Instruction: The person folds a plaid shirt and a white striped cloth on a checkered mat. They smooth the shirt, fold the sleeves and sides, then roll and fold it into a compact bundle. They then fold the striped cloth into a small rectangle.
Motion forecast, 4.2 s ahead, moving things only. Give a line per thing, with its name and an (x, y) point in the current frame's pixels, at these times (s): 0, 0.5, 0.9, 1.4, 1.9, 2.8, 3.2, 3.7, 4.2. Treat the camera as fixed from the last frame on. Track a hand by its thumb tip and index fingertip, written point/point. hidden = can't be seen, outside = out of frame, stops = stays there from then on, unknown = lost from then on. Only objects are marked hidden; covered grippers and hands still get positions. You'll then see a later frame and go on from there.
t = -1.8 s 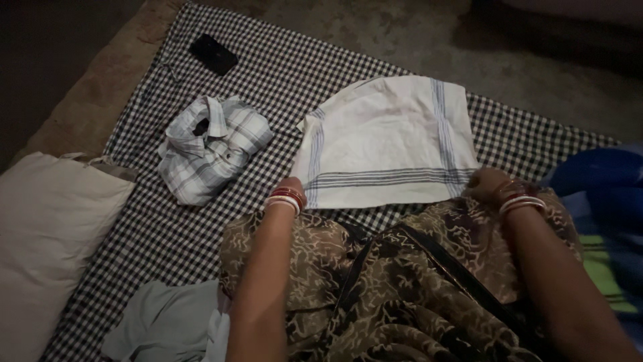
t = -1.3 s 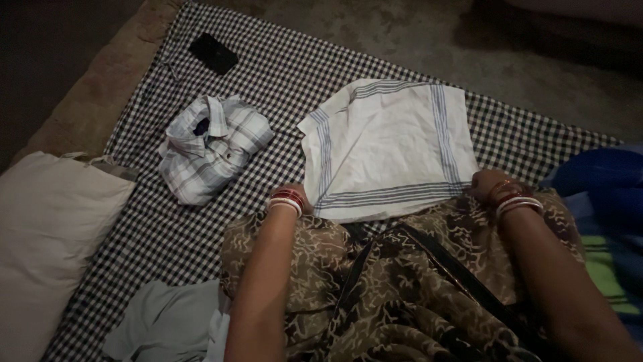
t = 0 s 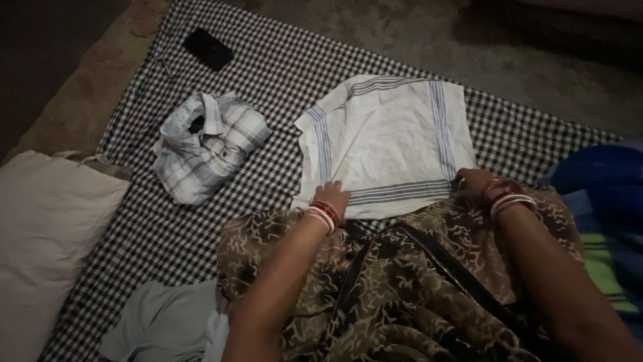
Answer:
left hand: (342, 221)/(344, 198) (344, 224)/(338, 224) (352, 217)/(346, 209) (322, 175)/(305, 162) (324, 170)/(299, 163) (322, 176)/(315, 178) (331, 170)/(316, 171) (327, 160)/(320, 175) (266, 124)/(266, 129)
right hand: (455, 195)/(458, 180) (461, 190)/(471, 189) (459, 188)/(465, 185) (455, 185)/(462, 180) (457, 168)/(472, 162) (464, 151)/(465, 156) (464, 152)/(465, 157) (469, 140)/(471, 144) (509, 74)/(507, 74)

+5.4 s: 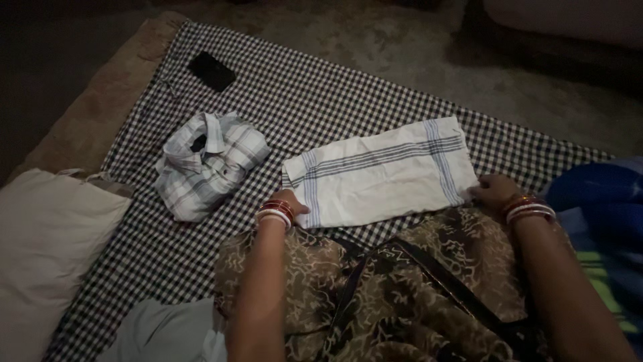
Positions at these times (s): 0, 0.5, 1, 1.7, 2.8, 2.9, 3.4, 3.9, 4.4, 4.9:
left hand: (309, 212)/(289, 204) (312, 209)/(294, 204) (312, 210)/(298, 207) (311, 229)/(295, 223) (293, 191)/(288, 193) (294, 190)/(289, 192) (295, 186)/(289, 184) (286, 183)/(282, 188) (283, 194)/(279, 196) (303, 219)/(292, 215)

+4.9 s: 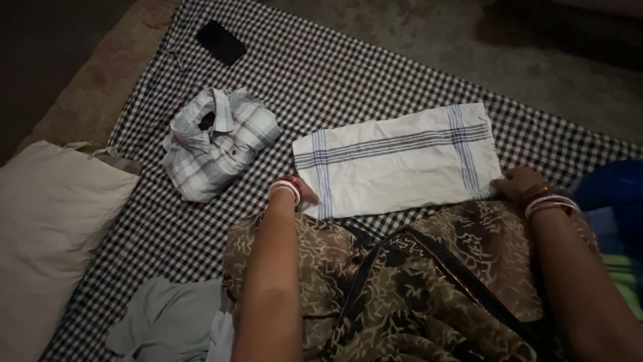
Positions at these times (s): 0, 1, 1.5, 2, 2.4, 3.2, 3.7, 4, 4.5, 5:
white cloth with blue stripes: (399, 163) (401, 161) (401, 162) (401, 162) (400, 162) (399, 161) (400, 136) (406, 94) (404, 162) (406, 164)
left hand: (315, 204)/(304, 198) (320, 201)/(310, 185) (318, 212)/(307, 191) (315, 200)/(308, 190) (315, 199)/(309, 185) (313, 195)/(308, 182) (286, 132)/(287, 135) (256, 75)/(258, 77) (301, 194)/(299, 197) (299, 205)/(292, 206)
right hand: (492, 182)/(505, 185) (493, 179)/(501, 179) (494, 180)/(503, 180) (495, 180)/(505, 180) (496, 179)/(505, 177) (496, 176)/(503, 177) (526, 115)/(531, 123) (578, 36)/(577, 42) (525, 165)/(528, 173) (539, 156)/(542, 164)

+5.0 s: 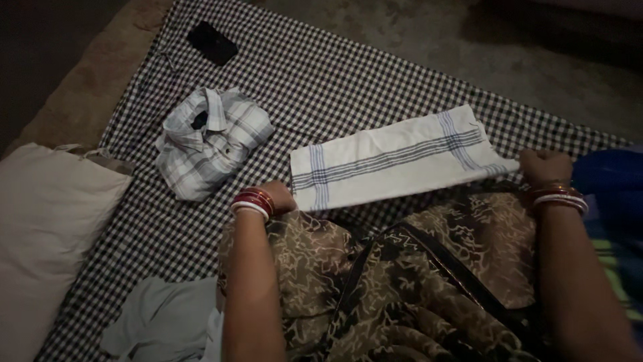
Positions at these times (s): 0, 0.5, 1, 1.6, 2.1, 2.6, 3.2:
white cloth with blue stripes: (395, 162) (388, 151) (386, 151) (391, 150) (392, 150) (403, 160) (381, 159)
left hand: (289, 205)/(282, 206) (277, 147)/(279, 149) (293, 158)/(286, 153) (305, 185)/(300, 165) (299, 174)/(296, 164) (291, 155)/(285, 154) (284, 153)/(273, 151)
right hand: (524, 153)/(526, 160) (509, 116)/(501, 120) (480, 144)/(490, 135) (477, 156)/(503, 150) (479, 153)/(489, 163) (517, 139)/(520, 126) (498, 143)/(497, 138)

